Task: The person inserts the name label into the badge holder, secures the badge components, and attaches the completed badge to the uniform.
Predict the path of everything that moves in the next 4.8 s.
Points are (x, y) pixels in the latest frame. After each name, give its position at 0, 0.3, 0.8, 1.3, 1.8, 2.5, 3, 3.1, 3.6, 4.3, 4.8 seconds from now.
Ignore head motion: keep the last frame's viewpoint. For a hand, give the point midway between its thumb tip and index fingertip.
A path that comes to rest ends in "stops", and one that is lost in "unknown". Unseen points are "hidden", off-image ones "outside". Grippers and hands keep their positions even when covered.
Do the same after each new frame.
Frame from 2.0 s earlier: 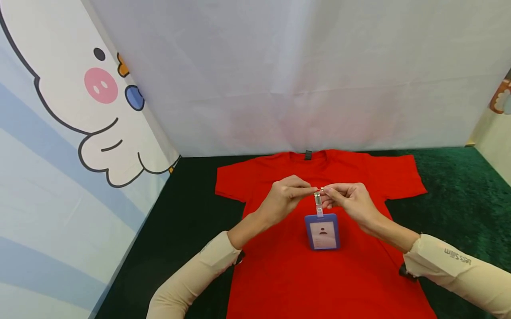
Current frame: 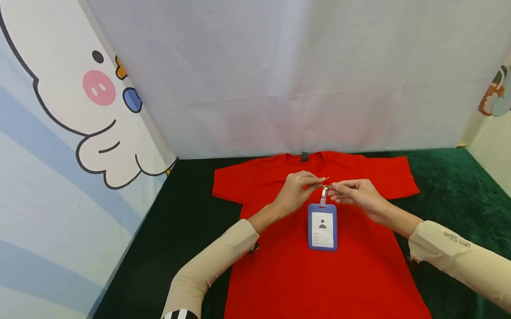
left hand: (316, 182) (319, 179) (315, 180) (320, 184) (322, 186) stops
right hand: (324, 184) (325, 182) (335, 172) (334, 184) stops

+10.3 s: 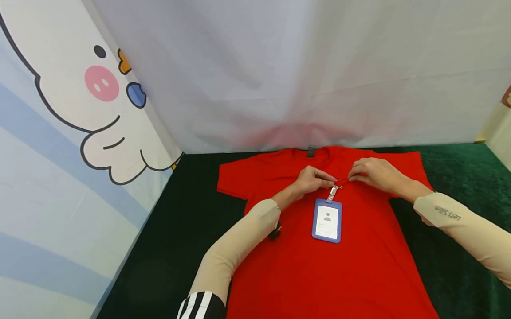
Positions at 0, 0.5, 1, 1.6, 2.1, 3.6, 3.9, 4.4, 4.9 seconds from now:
blue ID badge holder with clip and pin: (327, 220) (327, 218) (327, 219) (328, 219) (329, 219) (331, 218) (332, 220) (352, 224) (354, 224)
left hand: (327, 180) (331, 180) (333, 182) (334, 182) (335, 182) (337, 184) stops
right hand: (343, 180) (341, 179) (340, 178) (338, 178) (338, 179) (339, 206) (341, 202) (348, 199) (346, 191)

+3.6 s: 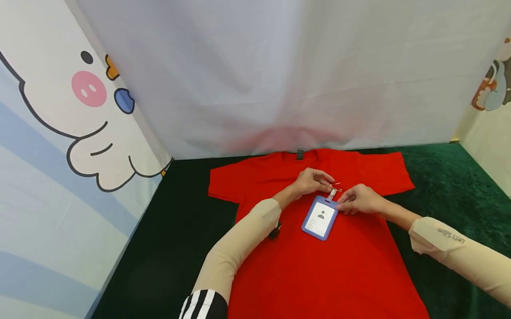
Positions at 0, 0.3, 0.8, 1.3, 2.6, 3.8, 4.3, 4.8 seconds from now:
blue ID badge holder with clip and pin: (321, 217) (322, 218) (341, 221) (342, 222) stops
right hand: (328, 205) (330, 201) (336, 198) (334, 190) stops

